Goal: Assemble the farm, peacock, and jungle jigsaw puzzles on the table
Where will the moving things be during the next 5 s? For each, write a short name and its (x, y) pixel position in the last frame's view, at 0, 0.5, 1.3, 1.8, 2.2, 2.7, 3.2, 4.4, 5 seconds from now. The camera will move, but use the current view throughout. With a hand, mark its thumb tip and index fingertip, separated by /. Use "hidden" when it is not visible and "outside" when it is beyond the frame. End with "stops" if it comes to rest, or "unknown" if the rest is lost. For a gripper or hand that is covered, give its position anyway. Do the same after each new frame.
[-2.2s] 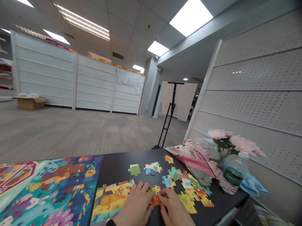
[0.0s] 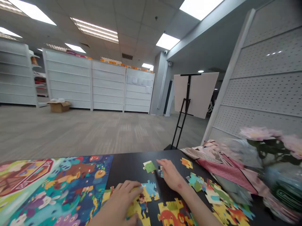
cream and blue puzzle piece: (161, 171) (165, 173) (148, 174) stops
cream puzzle piece with green and blue patches: hidden hidden hidden (171, 173) (168, 170) (161, 174) (158, 176) (155, 167) (120, 179)
left hand: (135, 218)/(145, 194) (142, 225)/(147, 200) (151, 211)/(151, 194) (148, 211)/(153, 188) (147, 210)/(151, 191) (147, 210)/(150, 190) (147, 209)/(150, 190) (145, 206)/(150, 187) (119, 179)/(122, 173)
right hand: (165, 169)/(157, 161) (166, 182)/(164, 170) (161, 173)/(149, 166) (173, 174)/(173, 169) (166, 167)/(165, 161) (161, 168)/(161, 166) (158, 172)/(158, 170) (158, 166)/(159, 162) (150, 172)/(147, 167)

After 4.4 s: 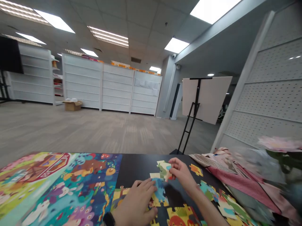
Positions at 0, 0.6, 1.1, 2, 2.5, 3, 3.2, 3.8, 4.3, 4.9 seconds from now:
cream puzzle piece with green and blue patches: (164, 170) (131, 178) (134, 178) (137, 177) stops
green puzzle piece with cream edge: (162, 165) (162, 165) (162, 165) (163, 166) (171, 171) (172, 171) (173, 171) (149, 185) (144, 188) (179, 176)
left hand: (154, 209)/(159, 191) (129, 179)/(131, 174) (130, 179)/(133, 173) (127, 209)/(137, 188) (136, 211)/(142, 174) (134, 215)/(139, 183) (131, 208)/(139, 184) (141, 177)/(142, 173) (147, 186)/(145, 177) (150, 221)/(150, 191)
right hand: (167, 170)/(167, 166) (159, 175)/(155, 169) (156, 187)/(151, 184) (169, 175)/(163, 167) (172, 175)/(171, 168) (174, 174)/(172, 168) (174, 176)/(172, 169) (152, 185)/(152, 176) (151, 184)/(147, 175) (181, 166)/(182, 163)

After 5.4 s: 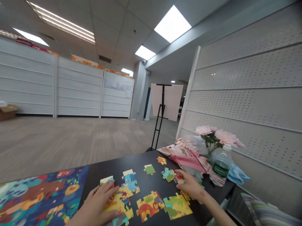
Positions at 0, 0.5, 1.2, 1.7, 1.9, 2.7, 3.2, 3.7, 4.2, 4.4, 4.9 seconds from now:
cream, blue and red puzzle piece: (180, 179) (177, 174) (119, 175) (116, 178) (116, 177) (116, 180) stops
red and yellow lion puzzle section: (150, 206) (150, 206) (150, 206) (150, 206) (150, 206) (150, 206) (150, 206) (150, 206) (150, 206) (140, 206) (145, 207)
left hand: (118, 212)/(119, 189) (116, 213)/(119, 189) (108, 196)/(112, 187) (109, 195)/(118, 183) (111, 194)/(119, 183) (119, 207)/(120, 184) (121, 201)/(124, 186) outside outside outside outside
right hand: (180, 186)/(175, 172) (170, 172)/(168, 166) (122, 175)/(120, 167) (119, 180)/(117, 179) (120, 177)/(117, 179) (127, 180)/(120, 175) (138, 169)/(132, 166) (177, 225)/(171, 205) (164, 219)/(159, 203) (144, 223)/(140, 203) (144, 218)/(139, 200)

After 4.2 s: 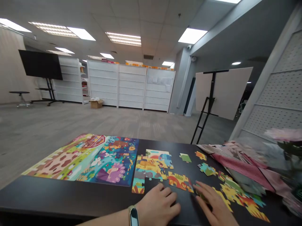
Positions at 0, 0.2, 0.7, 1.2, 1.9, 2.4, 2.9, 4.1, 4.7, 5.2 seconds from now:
red and yellow lion puzzle section: (180, 182) (175, 179) (179, 181) (177, 182) (177, 181) (178, 182) (177, 181) (177, 180) (178, 181) (179, 183)
green and yellow crocodile puzzle section: (223, 200) (223, 200) (223, 200) (223, 200) (223, 200) (223, 200) (223, 200) (223, 200) (223, 200) (212, 203)
left hand: (178, 219)/(174, 207) (177, 215)/(177, 203) (169, 203)/(177, 191) (166, 190)/(166, 179) (170, 184)/(161, 193) (159, 182)/(157, 179) (160, 180)/(158, 177) (146, 157)/(149, 152) (147, 161)/(151, 159) (149, 166)/(152, 163)
right hand: (197, 198)/(193, 186) (177, 189)/(174, 177) (178, 187)/(174, 174) (177, 185)/(173, 177) (177, 184)/(173, 178) (177, 184)/(174, 179) (177, 184)/(174, 178) (177, 184)/(176, 178) (182, 185)/(180, 173) outside/(220, 212)

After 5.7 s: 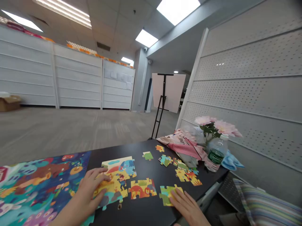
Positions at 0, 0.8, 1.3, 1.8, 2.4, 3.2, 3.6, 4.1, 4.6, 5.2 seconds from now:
red and yellow lion puzzle section: (143, 189) (143, 189) (143, 189) (143, 189) (145, 184) (148, 178) (146, 178) stops
yellow puzzle section: (182, 175) (185, 178) (193, 189) (165, 181) (131, 182) (134, 182) stops
left hand: (105, 186)/(109, 181) (103, 182)/(106, 181) (106, 187)/(108, 190) (107, 198)/(116, 189) (124, 196)/(130, 187) (123, 197)/(133, 186) (122, 196)/(132, 186) (120, 196)/(132, 181) (123, 198)/(133, 183) (129, 200)/(134, 183)
right hand: (175, 223)/(168, 198) (192, 196)/(185, 187) (200, 204)/(192, 196) (170, 189)/(164, 181) (141, 191)/(132, 191) (152, 183)/(147, 173) (153, 184)/(145, 179) stops

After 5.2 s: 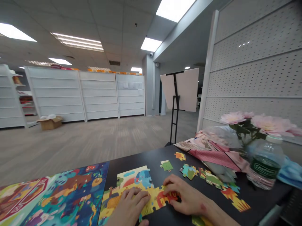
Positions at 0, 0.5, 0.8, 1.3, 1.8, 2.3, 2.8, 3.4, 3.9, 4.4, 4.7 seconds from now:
orange and yellow puzzle section: (236, 200) (236, 200) (233, 200) (229, 199) (193, 205) (172, 219) (169, 219) (169, 219) hidden hidden hidden
green and yellow crocodile puzzle section: (201, 221) (201, 221) (201, 221) (201, 221) (201, 221) (201, 221) (207, 221) (178, 225) outside outside outside
left hand: (149, 224)/(153, 201) (159, 221)/(160, 204) (158, 221)/(160, 203) (143, 195)/(146, 197) (148, 215)/(155, 201) outside/(167, 210) outside/(170, 211) (132, 178)/(136, 180) (138, 188)/(141, 193) outside/(145, 211) outside/(150, 218)
right hand: (174, 203)/(164, 198) (206, 165)/(198, 159) (240, 201)/(240, 196) (227, 204)/(230, 201) (196, 211)/(190, 195) outside/(171, 219) outside/(204, 205) outside/(180, 214) outside outside outside

